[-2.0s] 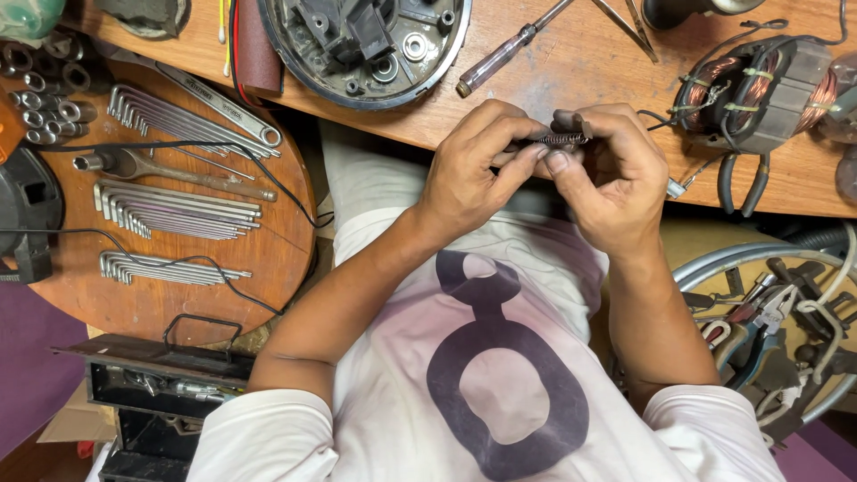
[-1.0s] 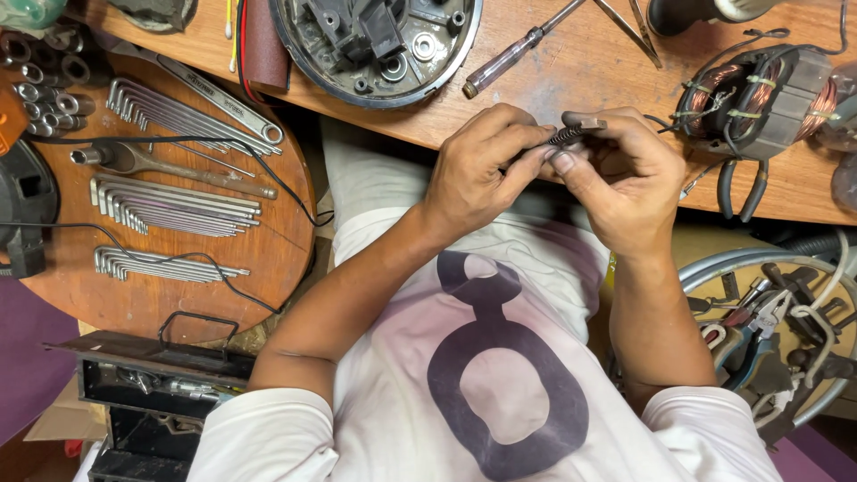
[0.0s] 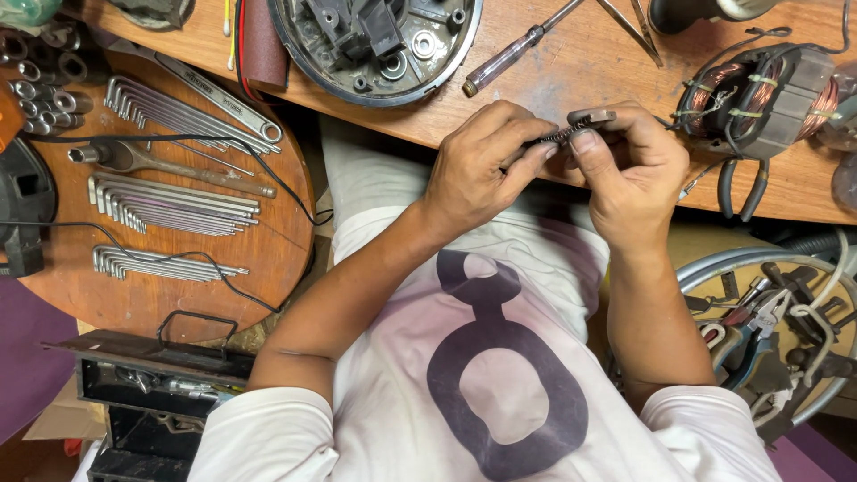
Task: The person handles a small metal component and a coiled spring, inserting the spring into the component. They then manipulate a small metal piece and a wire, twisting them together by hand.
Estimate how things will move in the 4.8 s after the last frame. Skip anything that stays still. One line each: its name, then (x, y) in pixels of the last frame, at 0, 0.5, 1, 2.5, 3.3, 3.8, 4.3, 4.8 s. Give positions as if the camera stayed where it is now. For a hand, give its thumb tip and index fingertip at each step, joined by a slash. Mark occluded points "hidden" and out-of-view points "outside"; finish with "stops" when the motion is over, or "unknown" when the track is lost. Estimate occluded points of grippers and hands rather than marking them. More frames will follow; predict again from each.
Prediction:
small dark metal component with a wire: (530, 145) (531, 143) (533, 142) (556, 139) (559, 139) (560, 139) (555, 143) (549, 147)
coiled metal spring: (561, 133) (573, 130) (580, 127) (570, 107) (570, 107) (570, 107) (570, 107) (581, 113)
small flat metal clip: (600, 116) (625, 117) (634, 116) (562, 91) (562, 91) (562, 91) (562, 91) (568, 94)
left hand: (548, 145)/(554, 130) (549, 144)/(555, 130) (549, 148)/(553, 131) (551, 144)/(557, 139) (552, 141)/(558, 140) (551, 141)/(556, 140) (555, 146)/(561, 146) (552, 158)/(553, 140)
right hand: (576, 136)/(577, 134) (602, 124)/(605, 120) (604, 123)/(610, 118) (562, 136)/(573, 131) (564, 137)/(571, 130) (589, 131)/(594, 153) (580, 133)/(585, 136) (592, 134)/(591, 112)

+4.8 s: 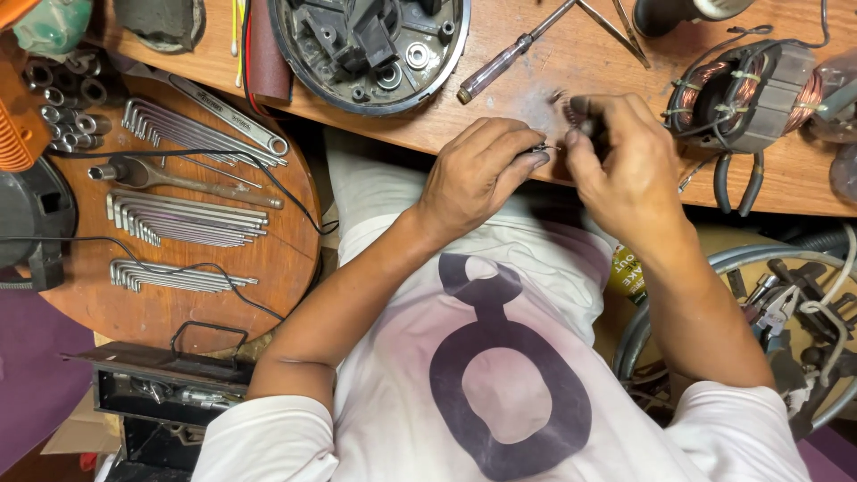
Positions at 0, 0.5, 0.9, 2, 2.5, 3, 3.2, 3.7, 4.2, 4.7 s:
coiled metal spring: (569, 114) (614, 146) (595, 150) (588, 160) (565, 180) (591, 155) (583, 154) (573, 157) (570, 160) (560, 158)
small flat metal clip: (556, 96) (662, 137) (640, 148) (622, 146) (583, 178) (636, 157) (627, 157) (612, 163) (607, 169) (592, 162)
left hand: (541, 158)/(541, 140) (524, 154)/(531, 140) (523, 157)/(530, 145) (527, 160)/(532, 146) stops
right hand: (580, 134)/(579, 113) (605, 148)/(627, 143) (584, 155)/(606, 148) (573, 162)/(588, 153) (545, 183)/(559, 173) (585, 158)/(609, 149) (579, 159)/(600, 150) (567, 158)/(586, 150) (566, 163)/(581, 152) (549, 163)/(563, 152)

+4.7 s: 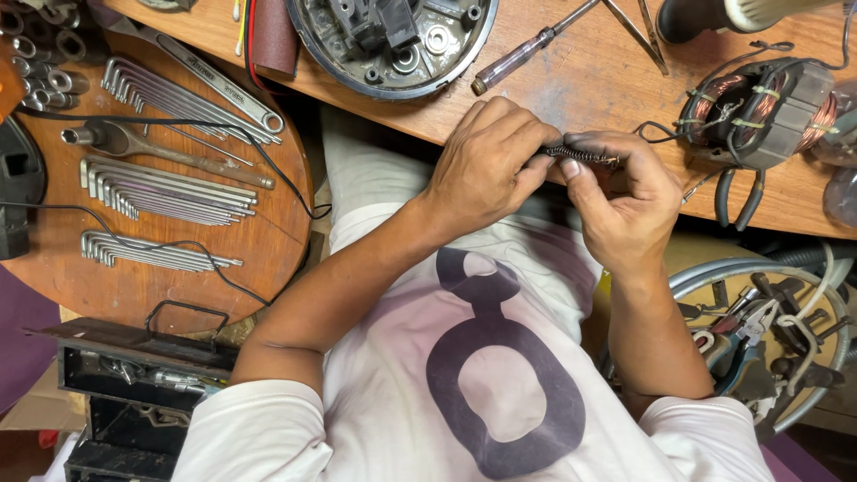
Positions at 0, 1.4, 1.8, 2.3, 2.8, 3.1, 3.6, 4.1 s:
small flat metal clip: (613, 161) (616, 163) (610, 162) (600, 159) (594, 162) (596, 164) (596, 171) (602, 172)
right hand: (567, 158)/(582, 148) (574, 168)/(594, 142) (581, 160)/(593, 147) (570, 155)/(580, 147) (568, 158)/(578, 153) (566, 162)/(579, 151) (581, 176)/(601, 160) (591, 175)/(611, 164)

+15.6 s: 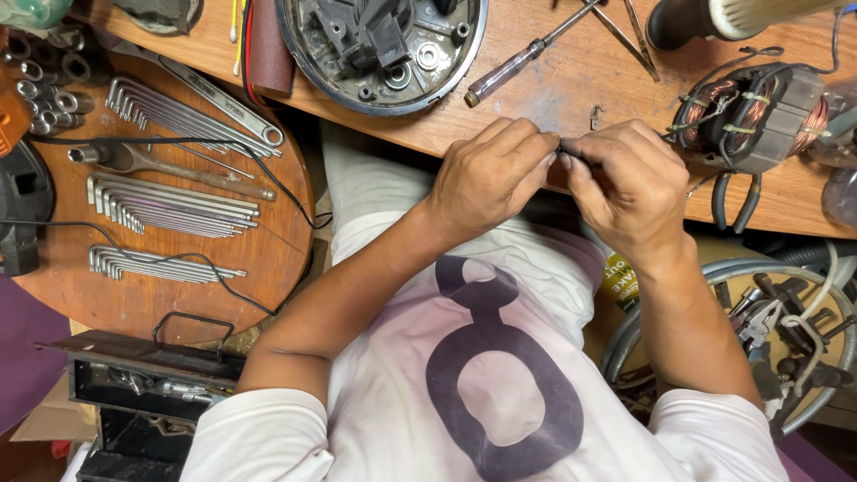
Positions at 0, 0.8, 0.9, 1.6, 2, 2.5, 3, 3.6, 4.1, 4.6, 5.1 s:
right hand: (566, 154)/(567, 148) (570, 147)/(572, 151) (571, 148)/(571, 151) (569, 149)/(576, 150) (566, 149)/(571, 154) (573, 155)/(581, 154) (574, 155)/(579, 158) (575, 162)/(580, 157) (568, 165)/(577, 160) (559, 170)/(569, 156) (565, 162)/(569, 162)

